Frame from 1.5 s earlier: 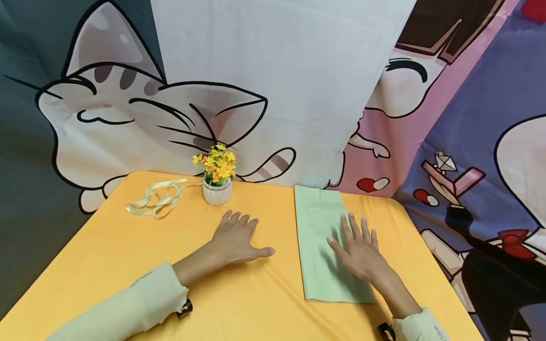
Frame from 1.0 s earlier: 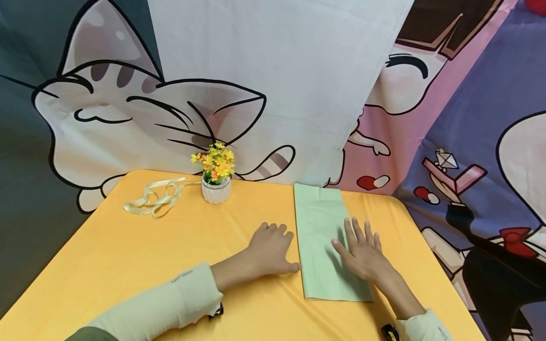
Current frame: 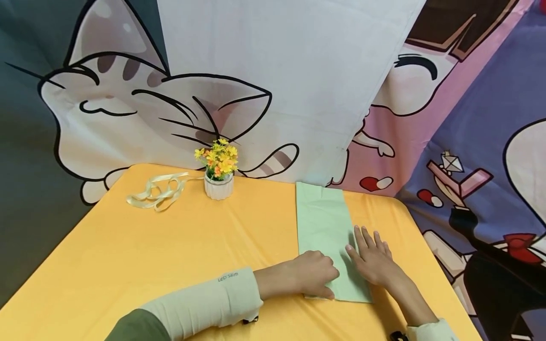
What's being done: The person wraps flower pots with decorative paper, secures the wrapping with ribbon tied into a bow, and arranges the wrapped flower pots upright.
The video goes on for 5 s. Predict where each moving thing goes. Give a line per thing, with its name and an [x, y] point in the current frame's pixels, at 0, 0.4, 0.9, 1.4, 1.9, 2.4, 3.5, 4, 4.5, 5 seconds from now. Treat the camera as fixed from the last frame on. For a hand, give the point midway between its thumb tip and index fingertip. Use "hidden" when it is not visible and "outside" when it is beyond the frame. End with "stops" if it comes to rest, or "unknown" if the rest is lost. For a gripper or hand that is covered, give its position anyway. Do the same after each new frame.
green and cream wrapping paper: [329, 241] [330, 238] [328, 234] [328, 237] [330, 242] [312, 241] [296, 239] [290, 236] [287, 237] [285, 237]
left hand: [330, 292] [325, 289] [322, 286] [318, 282] [298, 274] [279, 285] unknown
right hand: [351, 237] [364, 237] [362, 255] [352, 267] [349, 269] [349, 268] [348, 266] [335, 270] [334, 272] [332, 274]

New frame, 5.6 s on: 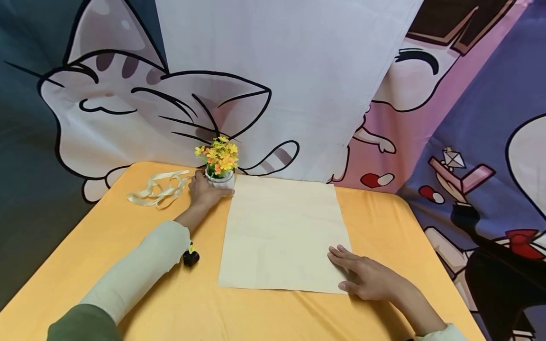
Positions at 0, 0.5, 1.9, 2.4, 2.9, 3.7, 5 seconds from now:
white pot with yellow flowers: [219, 169] [219, 168] [305, 198] [317, 206] [321, 211] [322, 210] [316, 210]
left hand: [216, 180] [216, 177] [290, 204] [302, 206] [308, 208] [309, 208] [231, 209]

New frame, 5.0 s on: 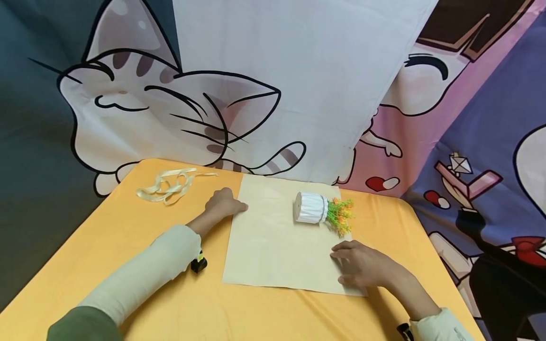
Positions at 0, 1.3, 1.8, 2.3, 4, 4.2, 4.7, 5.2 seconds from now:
white pot with yellow flowers: [321, 210] [308, 208] [309, 210] [308, 210] [291, 207] [291, 207] [296, 205] [323, 226]
right hand: [334, 272] [308, 208] [311, 210] [310, 211] [291, 206] stops

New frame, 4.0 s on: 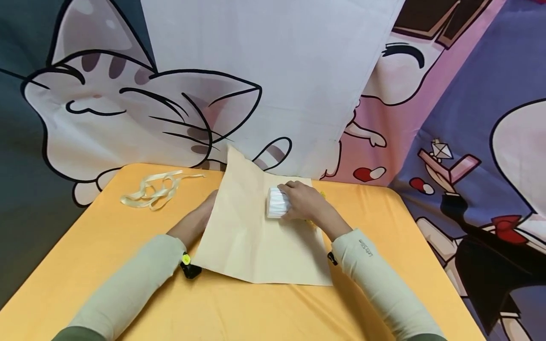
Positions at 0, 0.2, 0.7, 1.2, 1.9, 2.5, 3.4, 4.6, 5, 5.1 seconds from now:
white pot with yellow flowers: [279, 204] [279, 204] [284, 202] [312, 220] [315, 215] [317, 218] [320, 198] hidden hidden hidden
green and cream wrapping paper: hidden hidden [278, 226] [283, 221] [288, 222] [290, 226] [290, 226] stops
right hand: [279, 202] [280, 201] [279, 203] [282, 204] [305, 195] [274, 191] [280, 204] stops

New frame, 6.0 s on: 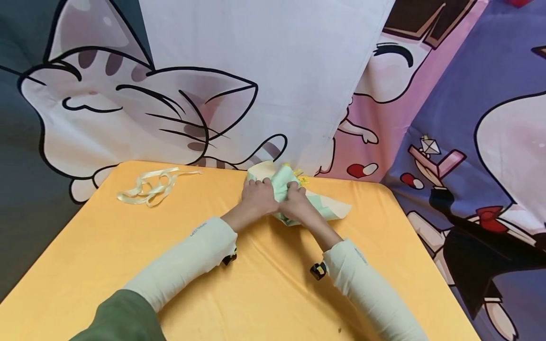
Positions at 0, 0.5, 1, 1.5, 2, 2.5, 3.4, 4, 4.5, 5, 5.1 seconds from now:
white pot with yellow flowers: [288, 180] [280, 182] [279, 183] [280, 183] [278, 183] [278, 183] [266, 182] [255, 181] [253, 173] stops
green and cream wrapping paper: [288, 193] [280, 193] [279, 193] [281, 194] [280, 193] [279, 193] [269, 193] [258, 195] [257, 199] stops
left hand: [273, 198] [273, 208] [268, 205] [267, 200] [264, 199] [265, 200] [255, 199] [244, 200] [243, 201] unknown
right hand: [281, 194] [285, 203] [284, 200] [288, 204] [286, 201] [287, 200] [276, 197] [261, 191] [249, 186] stops

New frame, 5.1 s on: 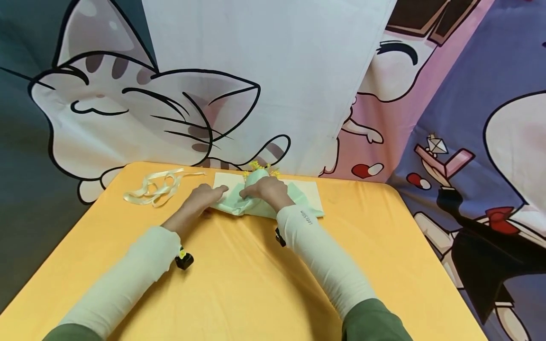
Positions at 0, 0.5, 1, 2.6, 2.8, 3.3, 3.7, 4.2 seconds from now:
white pot with yellow flowers: [258, 175] [258, 174] [259, 173] [270, 171] [273, 174] [273, 175] [271, 173] [267, 171]
green and cream wrapping paper: [260, 201] [259, 202] [262, 200] [268, 196] [268, 197] [267, 197] [267, 198] [272, 195]
left hand: [218, 189] [228, 190] [232, 173] [250, 164] [248, 165] [257, 191] stops
right hand: [252, 190] [252, 191] [251, 190] [263, 183] [264, 190] [267, 188] [265, 190] [287, 187]

